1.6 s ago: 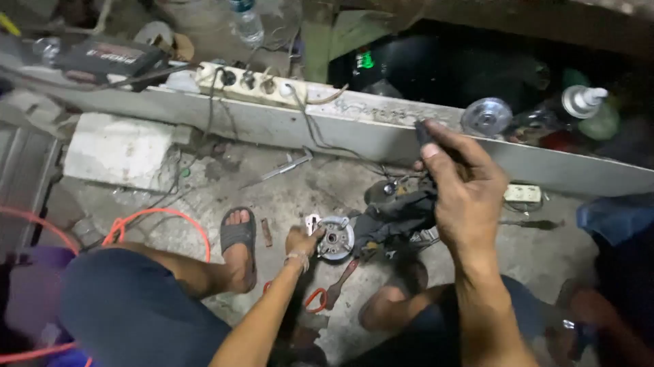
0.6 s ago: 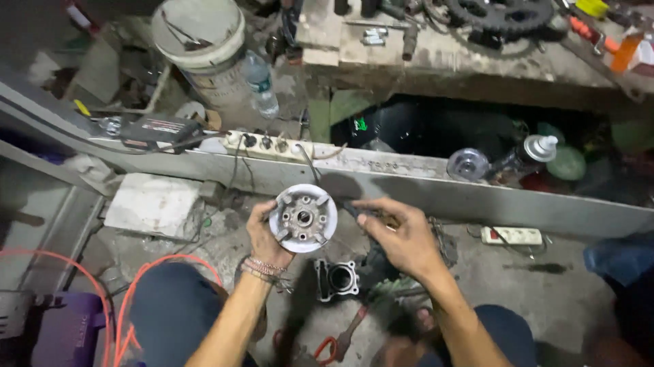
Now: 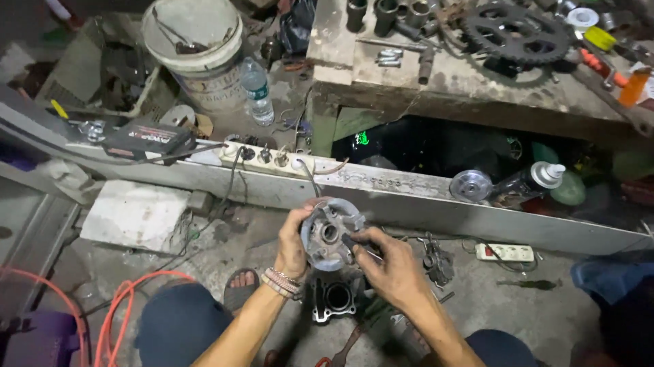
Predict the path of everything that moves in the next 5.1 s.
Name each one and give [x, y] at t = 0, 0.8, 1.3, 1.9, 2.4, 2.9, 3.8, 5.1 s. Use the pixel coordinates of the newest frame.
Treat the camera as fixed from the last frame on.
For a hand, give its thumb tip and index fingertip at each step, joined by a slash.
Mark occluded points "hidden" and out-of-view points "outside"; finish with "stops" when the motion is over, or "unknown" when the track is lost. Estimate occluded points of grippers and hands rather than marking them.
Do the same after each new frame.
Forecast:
round silver metal hub with lugs: [332, 233] [343, 244] [341, 241] [339, 241] [343, 237] [347, 237] [347, 236] [346, 243]
small dark folded piece of sandpaper: [349, 243] [353, 252] [355, 243] [351, 251] [365, 239] [364, 239] [365, 236] [362, 251]
left hand: [313, 224]/[312, 216] [330, 216]/[344, 214] [328, 211]/[340, 213] [318, 209]/[326, 210] [317, 206]/[327, 207] [344, 221]/[347, 200] [332, 224]/[326, 190] [338, 221]/[330, 195]
right hand: [357, 253]/[352, 239] [359, 256]/[353, 250] [360, 250]/[353, 243] [357, 256]/[350, 249] [376, 247]/[370, 240] [367, 249]/[365, 246] [368, 242]/[371, 242] [362, 263]/[366, 259]

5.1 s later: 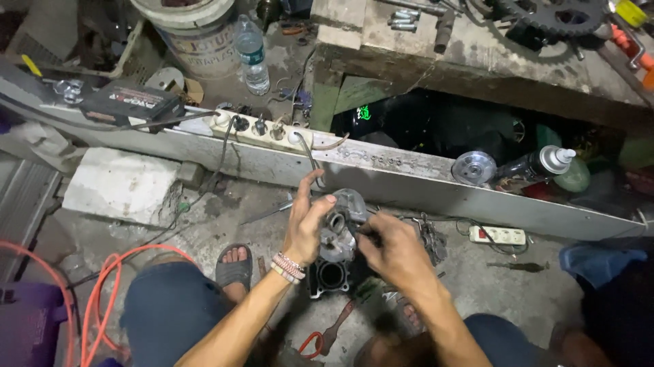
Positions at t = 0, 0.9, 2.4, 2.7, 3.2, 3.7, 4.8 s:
round silver metal hub with lugs: [341, 222] [337, 224] [330, 213] [329, 214] [331, 216] [335, 219] [329, 212]
small dark folded piece of sandpaper: [357, 230] [355, 233] [355, 225] [352, 235] [348, 233] [353, 237] [369, 220]
left hand: [334, 199]/[324, 171] [338, 206]/[339, 181] [318, 205]/[324, 163] [319, 201]/[322, 159] [316, 202]/[322, 162] [327, 207]/[330, 168] [298, 183]/[314, 160]
right hand: [356, 242]/[361, 239] [360, 240]/[364, 238] [362, 236]/[365, 231] [355, 246]/[357, 243] [354, 243]/[356, 241] [356, 244]/[357, 237] [380, 232]/[383, 216]

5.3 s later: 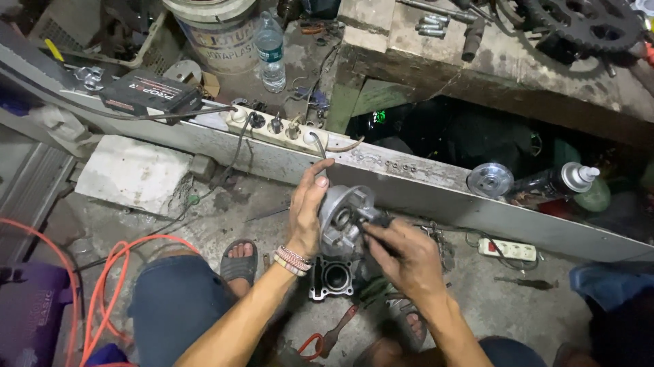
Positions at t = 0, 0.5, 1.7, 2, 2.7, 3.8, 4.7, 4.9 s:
small dark folded piece of sandpaper: [376, 222] [358, 235] hidden hidden [369, 244] [363, 248] [376, 222] [371, 225]
left hand: [321, 181]/[335, 163] [322, 186]/[339, 162] [329, 196]/[356, 174] [325, 194]/[352, 176] [319, 192]/[330, 172] [293, 172]/[332, 183] [291, 205]/[294, 170] [302, 207]/[315, 193]
right hand: [369, 244]/[367, 227] [361, 250]/[360, 238] [364, 254]/[357, 239] [365, 255]/[360, 239] [379, 231]/[376, 229] [376, 247]/[377, 242] [386, 238]/[387, 219] [380, 241]/[378, 228]

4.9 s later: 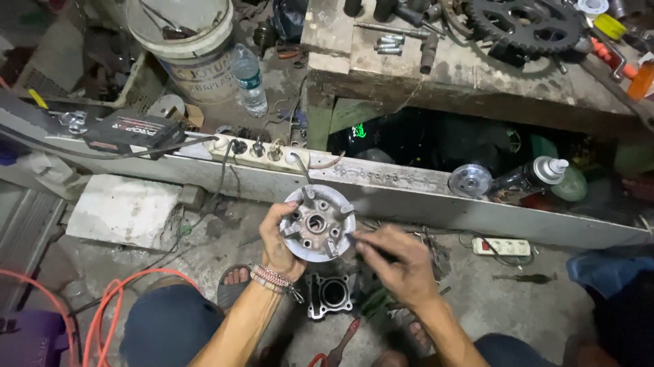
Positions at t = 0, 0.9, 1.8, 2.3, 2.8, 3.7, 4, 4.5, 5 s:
round silver metal hub with lugs: [318, 223] [312, 224] [315, 225] [312, 226] [320, 227] [332, 234] [333, 233] [332, 228] [332, 226]
small dark folded piece of sandpaper: [350, 238] [351, 240] [355, 244] [341, 250] [354, 225] [349, 237] [350, 232] [364, 225] [357, 229]
left hand: [283, 227]/[295, 211] [277, 252]/[289, 213] [276, 242]/[286, 211] [281, 217]/[285, 209] [290, 226]/[297, 213] [300, 201]/[332, 205] [300, 205]/[328, 202] [304, 222]/[294, 202] [310, 226]/[301, 207]
right hand: [361, 251]/[357, 240] [361, 250]/[356, 236] [358, 260]/[365, 237] [348, 254]/[360, 263] [359, 226]/[376, 236] [346, 244]/[357, 244] [350, 239]/[359, 244] [371, 235]/[381, 234] [364, 241]/[365, 231]

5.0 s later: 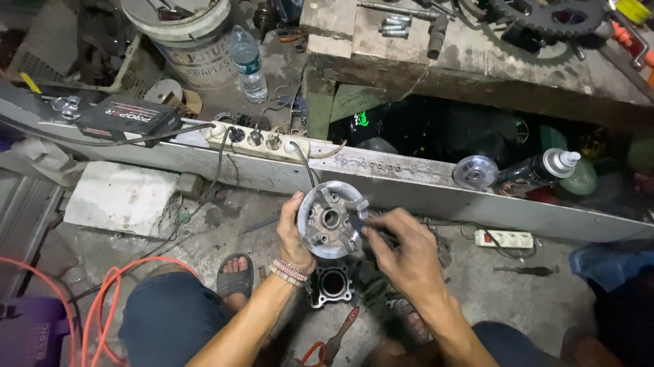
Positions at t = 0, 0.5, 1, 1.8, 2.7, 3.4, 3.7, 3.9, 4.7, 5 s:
small dark folded piece of sandpaper: [358, 223] [346, 237] [348, 239] [389, 236] hidden hidden hidden hidden [355, 233] [362, 241]
left hand: [309, 218]/[300, 199] [299, 195]/[320, 191] [313, 211]/[302, 193] [300, 198]/[336, 197] [319, 202]/[346, 184] [319, 205]/[347, 194] [318, 205]/[338, 205] [324, 228]/[316, 199] [304, 199]/[342, 192] [315, 196]/[341, 182]
right hand: [365, 236]/[365, 225] [346, 248]/[356, 243] [355, 247]/[362, 243] [399, 240]/[401, 237] [358, 244]/[357, 231] [359, 247]/[358, 236] [360, 243]/[358, 233] [360, 245]/[357, 235] [362, 240]/[357, 228] [366, 233]/[363, 220]

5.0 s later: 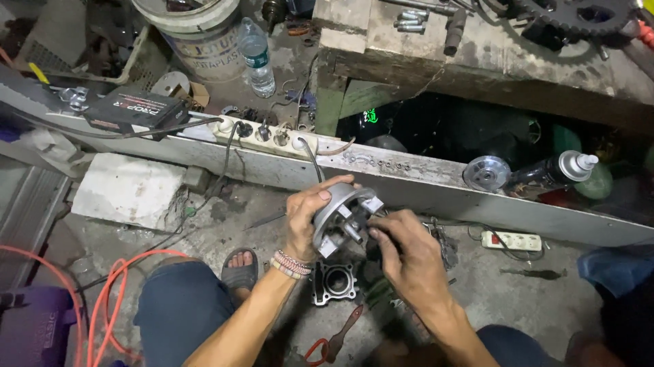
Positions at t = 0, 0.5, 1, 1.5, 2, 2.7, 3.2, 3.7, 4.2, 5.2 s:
small dark folded piece of sandpaper: [371, 243] [362, 238] [358, 230] [361, 236] [356, 234] [352, 235] [356, 231] [360, 232] [362, 230] [367, 233]
left hand: [324, 197]/[351, 182] [349, 237]/[326, 197] [317, 197]/[347, 201] [322, 198]/[346, 197] [330, 217]/[342, 195] [334, 197]/[350, 190] [334, 201]/[347, 194] [331, 197]/[355, 193] [334, 189]/[355, 188] [326, 189]/[339, 197]
right hand: [375, 235]/[372, 222] [375, 243]/[368, 233] [369, 238]/[363, 227] [368, 239]/[362, 231] [367, 242]/[363, 238] [358, 244]/[357, 236] [366, 240]/[365, 234] [365, 243]/[367, 239] [365, 240]/[371, 235] [376, 235]/[379, 228]

